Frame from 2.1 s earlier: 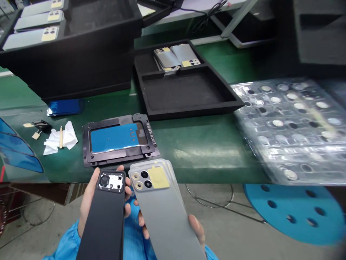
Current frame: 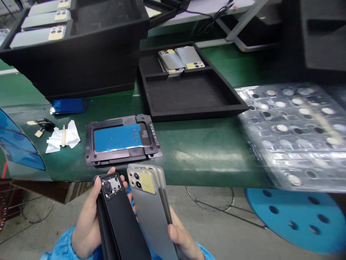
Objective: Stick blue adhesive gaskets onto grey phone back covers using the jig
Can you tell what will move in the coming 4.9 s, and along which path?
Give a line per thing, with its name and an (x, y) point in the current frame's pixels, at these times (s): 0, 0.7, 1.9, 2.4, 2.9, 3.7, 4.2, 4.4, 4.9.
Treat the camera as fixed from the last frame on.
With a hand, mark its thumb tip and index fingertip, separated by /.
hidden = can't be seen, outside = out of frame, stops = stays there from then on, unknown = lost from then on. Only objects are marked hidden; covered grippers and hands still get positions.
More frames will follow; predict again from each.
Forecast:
stack of phone back covers, black inner side showing: (121, 220) (101, 219) (106, 220) (104, 220) (103, 220) (103, 220) (112, 220) (117, 215) (117, 215)
stack of grey phone back covers with yellow stickers: (152, 212) (165, 218) (169, 215) (168, 215) (166, 215) (164, 216) (156, 213) (136, 214) (141, 211)
left hand: (102, 175)/(112, 168) (107, 172)/(124, 173) (106, 170)/(121, 168) (106, 168)/(121, 171) (106, 171)/(123, 180) (102, 172)/(116, 189) (100, 176)/(124, 177) (107, 193)/(112, 169) (94, 173)/(110, 164)
right hand: (171, 228)/(136, 193) outside/(141, 206) (205, 249)/(145, 204) (201, 253)/(143, 206) (199, 254)/(142, 206) (194, 249)/(143, 203) (156, 245)/(146, 196) (129, 243)/(136, 197) (139, 244)/(134, 197)

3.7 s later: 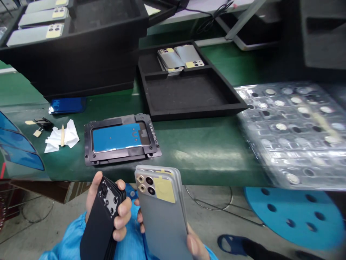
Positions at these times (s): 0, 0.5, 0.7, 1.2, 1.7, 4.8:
stack of phone back covers, black inner side showing: (102, 220) (111, 220) (116, 216) (116, 215) (105, 217) (101, 211)
stack of grey phone back covers with yellow stickers: (163, 215) (155, 213) (135, 213) (141, 211) (162, 213) hidden
left hand: (101, 172)/(115, 189) (99, 176)/(123, 177) (106, 193)/(111, 169) (93, 173)/(109, 164) (100, 166)/(118, 164) (102, 215)/(113, 179)
right hand: (194, 248)/(142, 203) (155, 245)/(145, 195) (128, 243)/(135, 196) (138, 244)/(133, 197) (184, 242)/(149, 196) unknown

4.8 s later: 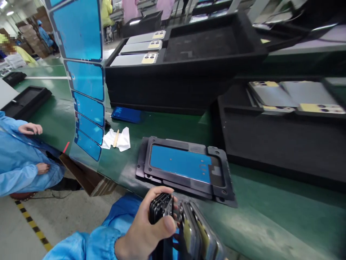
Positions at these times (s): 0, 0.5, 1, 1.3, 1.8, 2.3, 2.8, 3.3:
stack of phone back covers, black inner side showing: (161, 220) (153, 227) (146, 230) (149, 226) (145, 230) (145, 228) (147, 227) (166, 231)
stack of grey phone back covers with yellow stickers: hidden hidden (202, 257) outside outside outside (204, 259) (192, 251)
left hand: (176, 226)/(172, 195) (140, 183)/(162, 188) (140, 173)/(158, 180) (140, 173)/(160, 178) (148, 174)/(163, 182) (153, 177)/(165, 182) (152, 176)/(165, 182) (162, 201)/(169, 186)

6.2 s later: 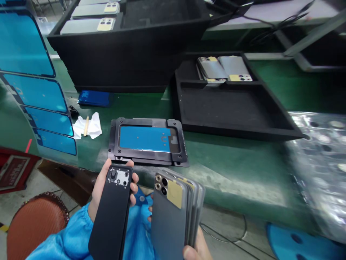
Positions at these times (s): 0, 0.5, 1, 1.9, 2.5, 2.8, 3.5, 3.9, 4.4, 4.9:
stack of phone back covers, black inner side showing: (112, 213) (111, 213) (118, 215) (129, 207) (127, 208) (118, 215) (117, 215) (117, 216) (119, 213) (132, 203)
stack of grey phone back covers with yellow stickers: hidden hidden (171, 217) (143, 210) (182, 223) (186, 222) (181, 219) (180, 218) (179, 216) (144, 208)
left hand: (115, 157)/(129, 164) (115, 161)/(128, 164) (110, 162)/(130, 167) (128, 187)/(129, 167) (101, 161)/(124, 160) (114, 164)/(133, 165) (120, 160)/(133, 165) (121, 163)/(134, 168) (124, 162)/(137, 166) (138, 191)/(133, 167)

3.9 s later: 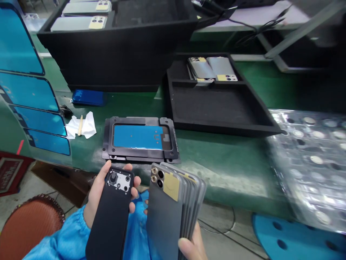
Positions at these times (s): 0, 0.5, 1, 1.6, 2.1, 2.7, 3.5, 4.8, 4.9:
stack of phone back covers, black inner side showing: (110, 215) (112, 212) (125, 201) (129, 200) (113, 209) (111, 209) (106, 214) (109, 213) (110, 213)
stack of grey phone back covers with yellow stickers: (172, 214) (171, 211) (138, 206) (159, 206) (175, 211) (169, 211) (169, 210) (165, 211) (166, 210)
left hand: (115, 162)/(127, 167) (117, 161)/(130, 165) (130, 189)/(127, 166) (109, 164)/(130, 163) (110, 159)/(127, 159) (114, 160)/(130, 160) (113, 166)/(130, 166) (120, 162)/(141, 164) (121, 163)/(141, 164)
right hand: (179, 241)/(163, 203) (178, 231)/(160, 198) (130, 227)/(144, 193) (153, 237)/(152, 191) (187, 246)/(161, 202) (182, 241)/(160, 202) (180, 236)/(157, 199) (177, 234)/(155, 197) (178, 234)/(155, 196)

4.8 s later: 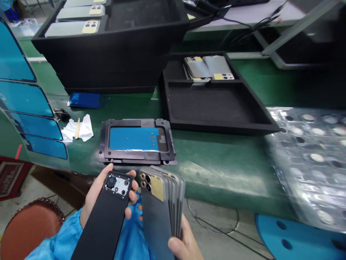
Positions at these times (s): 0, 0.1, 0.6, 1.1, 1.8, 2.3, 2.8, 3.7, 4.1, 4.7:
stack of phone back covers, black inner side showing: (105, 218) (106, 218) (109, 215) (124, 216) (129, 208) (106, 214) (105, 217) (107, 219) (109, 219) (131, 222)
stack of grey phone back covers with yellow stickers: (162, 214) (162, 214) (162, 213) (162, 213) (140, 211) (157, 213) (177, 215) (173, 214) (171, 215) (169, 216)
left hand: (117, 166)/(137, 167) (117, 166)/(137, 167) (116, 166)/(135, 169) (111, 163)/(129, 168) (121, 174)/(124, 166) (106, 165)/(119, 165) (111, 165)/(124, 166) (114, 167)/(129, 172) stops
right hand: (172, 239)/(152, 200) (173, 239)/(152, 199) (174, 240)/(153, 198) (170, 243)/(156, 198) (135, 231)/(142, 194) unknown

